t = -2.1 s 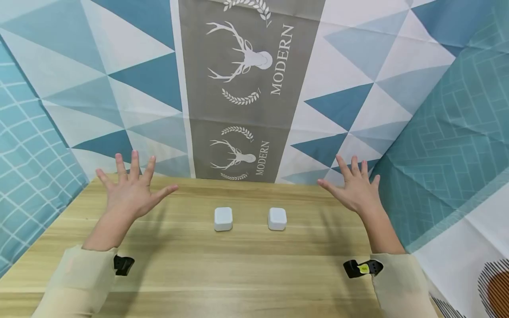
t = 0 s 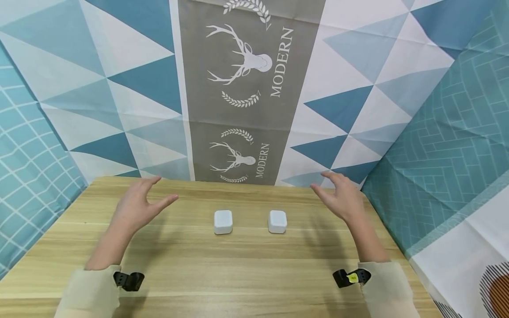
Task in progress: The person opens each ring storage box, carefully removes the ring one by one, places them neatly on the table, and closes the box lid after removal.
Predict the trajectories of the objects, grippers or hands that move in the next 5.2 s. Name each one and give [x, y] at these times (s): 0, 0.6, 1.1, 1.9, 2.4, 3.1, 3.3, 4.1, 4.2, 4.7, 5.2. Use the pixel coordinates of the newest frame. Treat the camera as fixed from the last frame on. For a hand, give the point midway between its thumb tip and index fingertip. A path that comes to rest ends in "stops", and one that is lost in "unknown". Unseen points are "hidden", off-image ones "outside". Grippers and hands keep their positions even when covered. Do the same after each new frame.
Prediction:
left hand: [161, 188] [167, 194] [171, 197] [176, 202] [178, 206] [183, 210] [183, 211] [189, 215] [191, 215] [198, 218] [202, 220]
right hand: [314, 180] [302, 186] [294, 190] [283, 196] [277, 200] [267, 205] [263, 207] [250, 215] [249, 215] [245, 218] [240, 223]

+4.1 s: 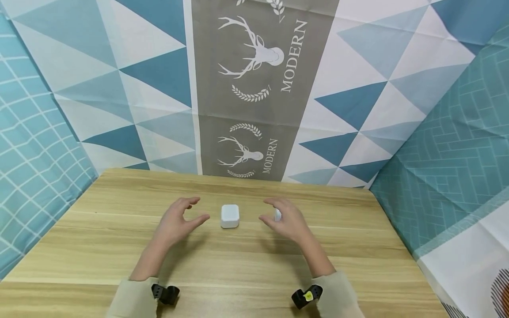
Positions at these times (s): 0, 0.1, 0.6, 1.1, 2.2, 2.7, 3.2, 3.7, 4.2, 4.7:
left hand: [197, 208] [199, 209] [206, 212] [210, 214] [215, 218] [216, 220] [219, 220] [220, 219] stops
right hand: [257, 210] [257, 210] [252, 214] [247, 218] [236, 219] [233, 218] [231, 219] [229, 218] stops

